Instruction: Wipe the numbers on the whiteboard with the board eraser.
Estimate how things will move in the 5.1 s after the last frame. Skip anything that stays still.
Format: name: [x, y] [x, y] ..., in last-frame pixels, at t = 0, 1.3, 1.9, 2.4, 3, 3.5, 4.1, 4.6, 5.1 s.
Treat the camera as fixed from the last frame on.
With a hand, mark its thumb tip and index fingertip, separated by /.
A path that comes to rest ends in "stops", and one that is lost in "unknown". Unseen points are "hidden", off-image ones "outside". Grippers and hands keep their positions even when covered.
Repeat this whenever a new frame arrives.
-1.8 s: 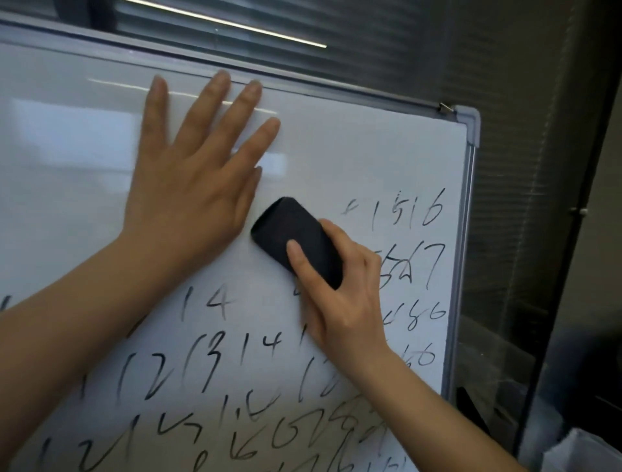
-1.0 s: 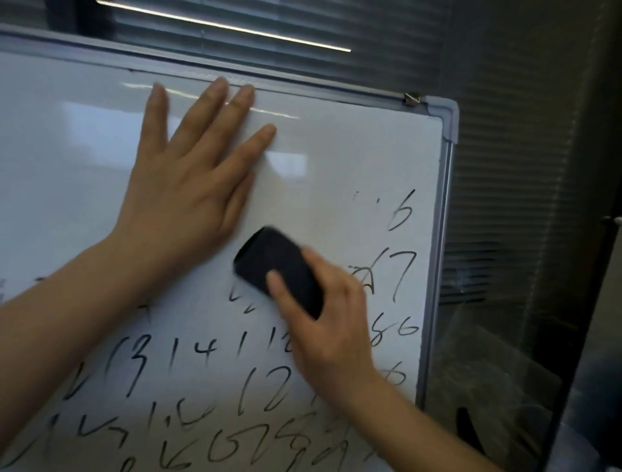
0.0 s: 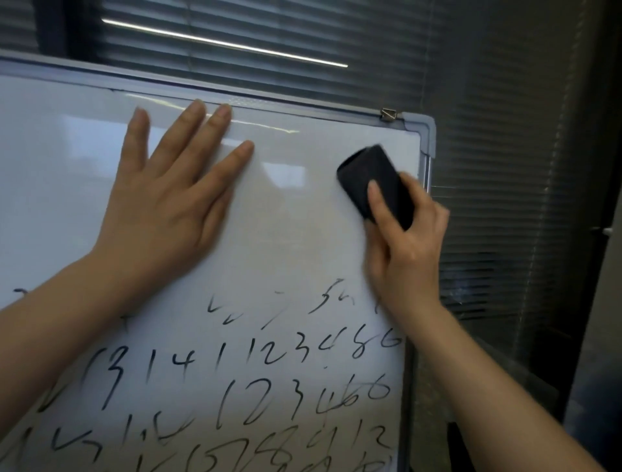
black board eraser: [376, 188] outside outside outside outside outside outside outside outside
left hand: [223, 177]/[235, 131] outside outside outside outside outside outside outside outside
right hand: [381, 220]/[377, 183] outside outside outside outside outside outside outside outside

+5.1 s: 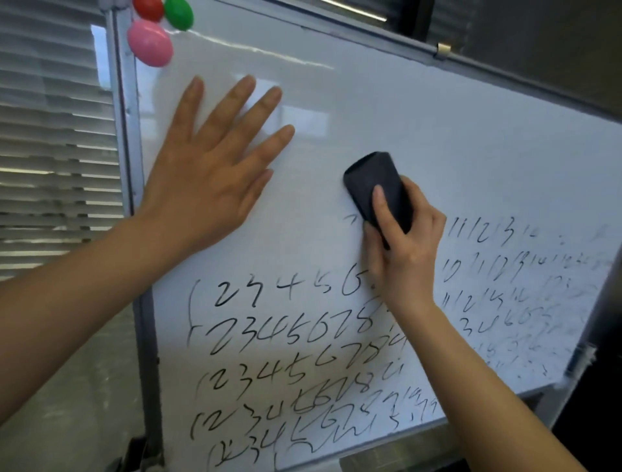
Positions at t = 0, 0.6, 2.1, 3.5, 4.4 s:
black board eraser: [379, 195] [387, 196] [454, 207] [479, 206] [522, 208]
left hand: [265, 157]/[277, 114] [266, 158]/[278, 113] [396, 149]/[412, 110] [400, 166]/[419, 131] [460, 182]/[481, 152]
right hand: [378, 216]/[378, 186] [385, 216]/[391, 185] [456, 225]/[460, 200] [474, 224]/[485, 201] [516, 222]/[529, 201]

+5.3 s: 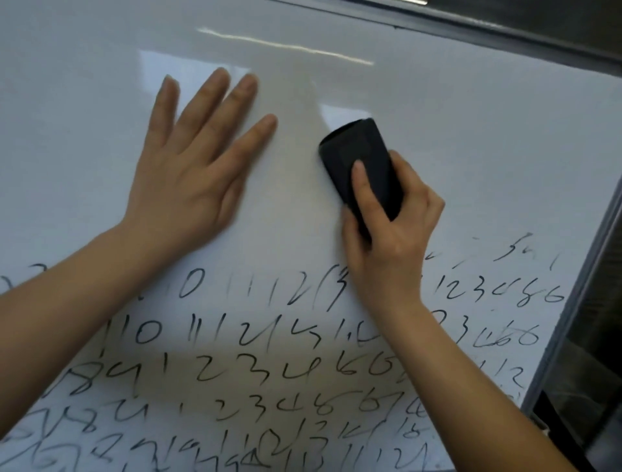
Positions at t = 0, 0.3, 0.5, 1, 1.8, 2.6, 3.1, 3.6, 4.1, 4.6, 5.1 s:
black board eraser: [362, 175] [300, 263] [356, 228] [351, 252] [405, 259] [427, 248] [558, 206] [548, 204] [538, 248] [461, 242] [204, 311]
left hand: [236, 149]/[258, 101] [241, 150]/[261, 103] [242, 151]/[263, 105] [240, 152]/[262, 109] [378, 160]/[403, 128] [385, 163]/[409, 125] [375, 165]/[399, 125] [357, 172]/[387, 128] [366, 171]/[399, 125] [231, 191]/[249, 156] outside
right hand: [361, 199]/[363, 162] [312, 280]/[301, 255] [360, 248]/[360, 216] [350, 274]/[352, 242] [411, 276]/[410, 251] [433, 262]/[434, 240] [537, 221]/[559, 191] [533, 220]/[553, 191] [521, 263]/[545, 237] [450, 264]/[476, 225] [198, 337]/[213, 283]

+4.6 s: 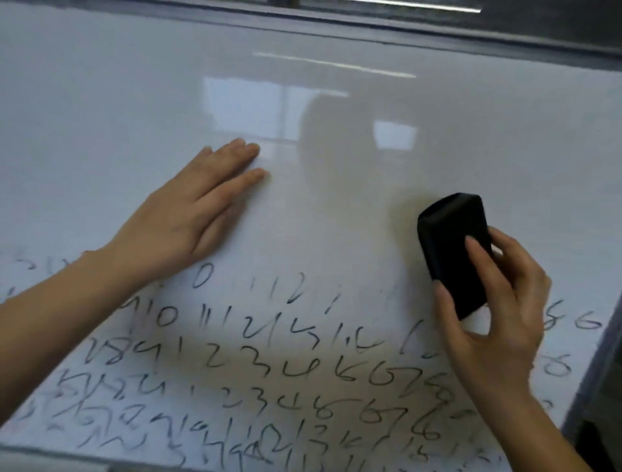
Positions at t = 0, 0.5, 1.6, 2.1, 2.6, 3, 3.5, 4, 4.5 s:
black board eraser: [457, 254] [197, 300] outside outside outside [10, 248] [2, 273] [10, 287] [21, 294]
left hand: [233, 197]/[252, 166] [10, 220]/[52, 184] outside outside outside outside outside outside outside
right hand: [445, 277]/[473, 237] [191, 323]/[205, 275] outside outside outside [15, 268]/[1, 235] [19, 296]/outside [27, 310]/outside [36, 313]/[4, 280]

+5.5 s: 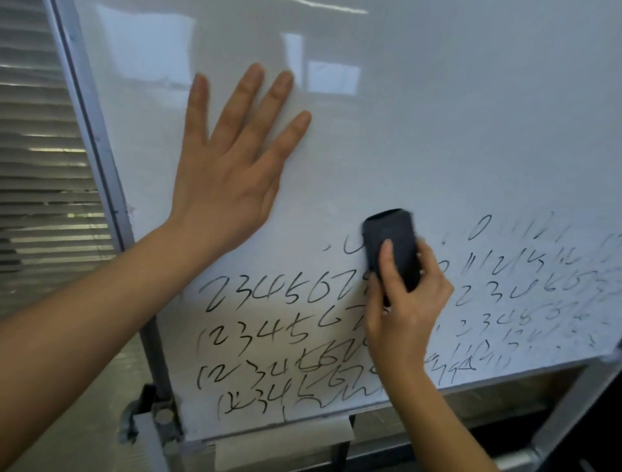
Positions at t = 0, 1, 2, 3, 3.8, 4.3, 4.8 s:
black board eraser: [392, 252] [428, 255] [357, 287] [482, 239] [451, 249] [455, 213] [520, 194]
left hand: [266, 146]/[292, 96] [305, 138]/[332, 98] [303, 141]/[332, 97] [415, 122]/[435, 81] [456, 115]/[476, 68] [450, 117]/[462, 73] [458, 130]/[469, 92]
right hand: [375, 272]/[381, 238] [409, 271]/[420, 237] [335, 312]/[345, 272] [459, 255]/[481, 222] [464, 255]/[453, 238] [451, 232]/[465, 202] [503, 209]/[525, 182]

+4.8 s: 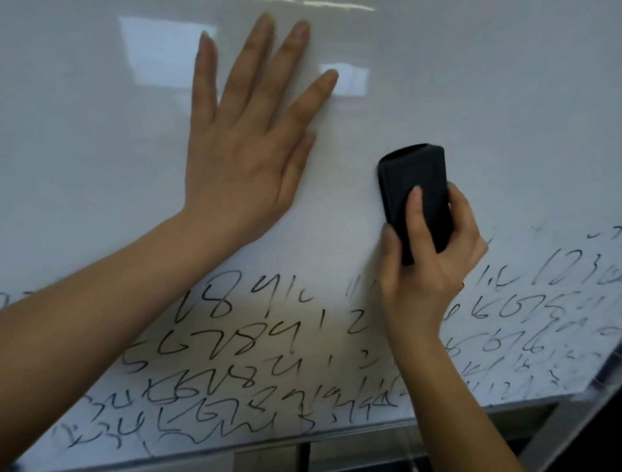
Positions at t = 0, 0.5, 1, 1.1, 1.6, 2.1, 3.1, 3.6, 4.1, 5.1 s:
black board eraser: [416, 201] [361, 237] [429, 236] [413, 255] [580, 203] [480, 252] outside outside outside outside
left hand: [302, 114]/[314, 60] [320, 130]/[324, 60] [399, 124]/[409, 60] [445, 118]/[455, 60] [482, 118]/[508, 58] [476, 112]/[517, 58] [574, 118]/[603, 73] [571, 118]/[598, 74] [567, 120]/[598, 73] [564, 124]/[595, 78]
right hand: [398, 221]/[419, 187] [362, 261]/[369, 225] [418, 254]/[438, 223] [404, 272]/[419, 244] [557, 218]/[585, 186] [480, 268]/[499, 242] outside outside [605, 222]/outside outside

